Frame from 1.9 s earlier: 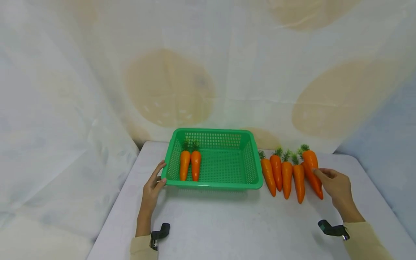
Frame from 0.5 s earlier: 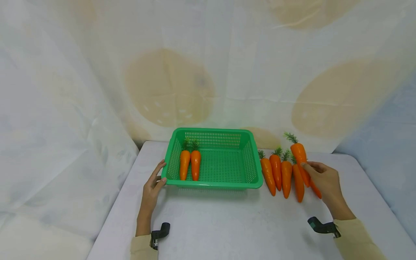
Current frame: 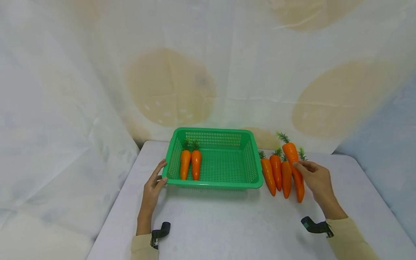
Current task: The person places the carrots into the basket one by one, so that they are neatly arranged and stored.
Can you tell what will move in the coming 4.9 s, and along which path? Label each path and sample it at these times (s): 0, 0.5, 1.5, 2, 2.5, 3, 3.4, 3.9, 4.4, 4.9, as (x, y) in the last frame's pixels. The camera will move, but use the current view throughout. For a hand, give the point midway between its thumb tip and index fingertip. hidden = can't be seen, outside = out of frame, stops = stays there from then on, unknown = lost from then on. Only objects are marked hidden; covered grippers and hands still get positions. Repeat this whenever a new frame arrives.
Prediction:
orange carrot with green top: (294, 161) (287, 162) (279, 161) (274, 161) (268, 161) (264, 161) (260, 161) (256, 162) (253, 161) (246, 160)
right hand: (299, 162) (290, 162) (281, 161) (276, 161) (271, 161) (268, 160) (263, 160) (260, 161) (256, 161) (248, 159)

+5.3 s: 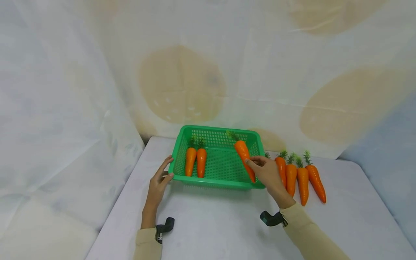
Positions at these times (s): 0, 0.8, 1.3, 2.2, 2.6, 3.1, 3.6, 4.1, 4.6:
orange carrot with green top: (245, 160) (236, 157) (228, 157) (216, 156) (212, 161) stops
right hand: (248, 159) (238, 158) (230, 158) (218, 158) (216, 162) (212, 165) (218, 160) (243, 150) (276, 152)

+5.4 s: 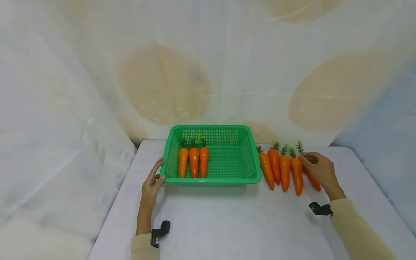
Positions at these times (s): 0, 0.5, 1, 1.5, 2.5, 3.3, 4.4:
orange carrot with green top: (311, 175) (310, 171) (310, 171) (314, 170) (308, 164) (297, 159) (274, 154)
right hand: (303, 157) (313, 166) (312, 170) (317, 168) (311, 160) (300, 155) (275, 151)

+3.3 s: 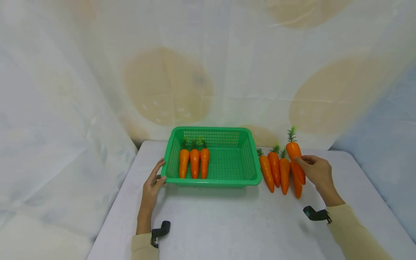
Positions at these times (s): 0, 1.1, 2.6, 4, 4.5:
orange carrot with green top: (296, 162) (274, 157) (238, 155) (217, 161) (216, 162)
right hand: (300, 158) (275, 153) (239, 152) (221, 161) (218, 163)

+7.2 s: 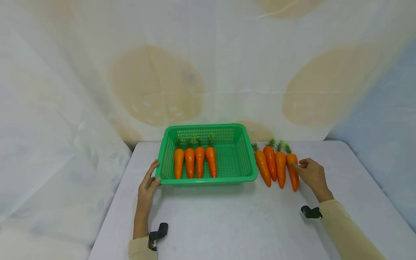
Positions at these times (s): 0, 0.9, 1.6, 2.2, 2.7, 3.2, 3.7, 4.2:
orange carrot with green top: (293, 171) (296, 171) (296, 164) (284, 158) (268, 154) (250, 150) (238, 151) (228, 152)
right hand: (297, 165) (298, 167) (298, 158) (285, 152) (267, 146) (250, 144) (238, 145) (229, 147)

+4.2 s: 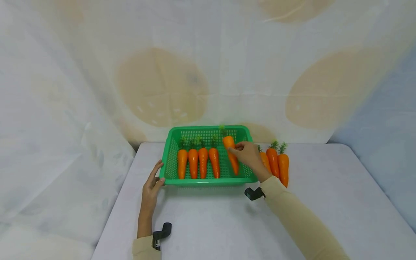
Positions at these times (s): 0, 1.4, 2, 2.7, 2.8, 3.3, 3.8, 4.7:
orange carrot with green top: (231, 153) (225, 161) stops
orange carrot with green top: (283, 170) (283, 170) (283, 170) (283, 170) (283, 170) (283, 170) (284, 170) (283, 156)
right hand: (232, 149) (228, 160) (227, 158) (253, 145) (260, 146) (284, 157) (288, 167) (287, 153)

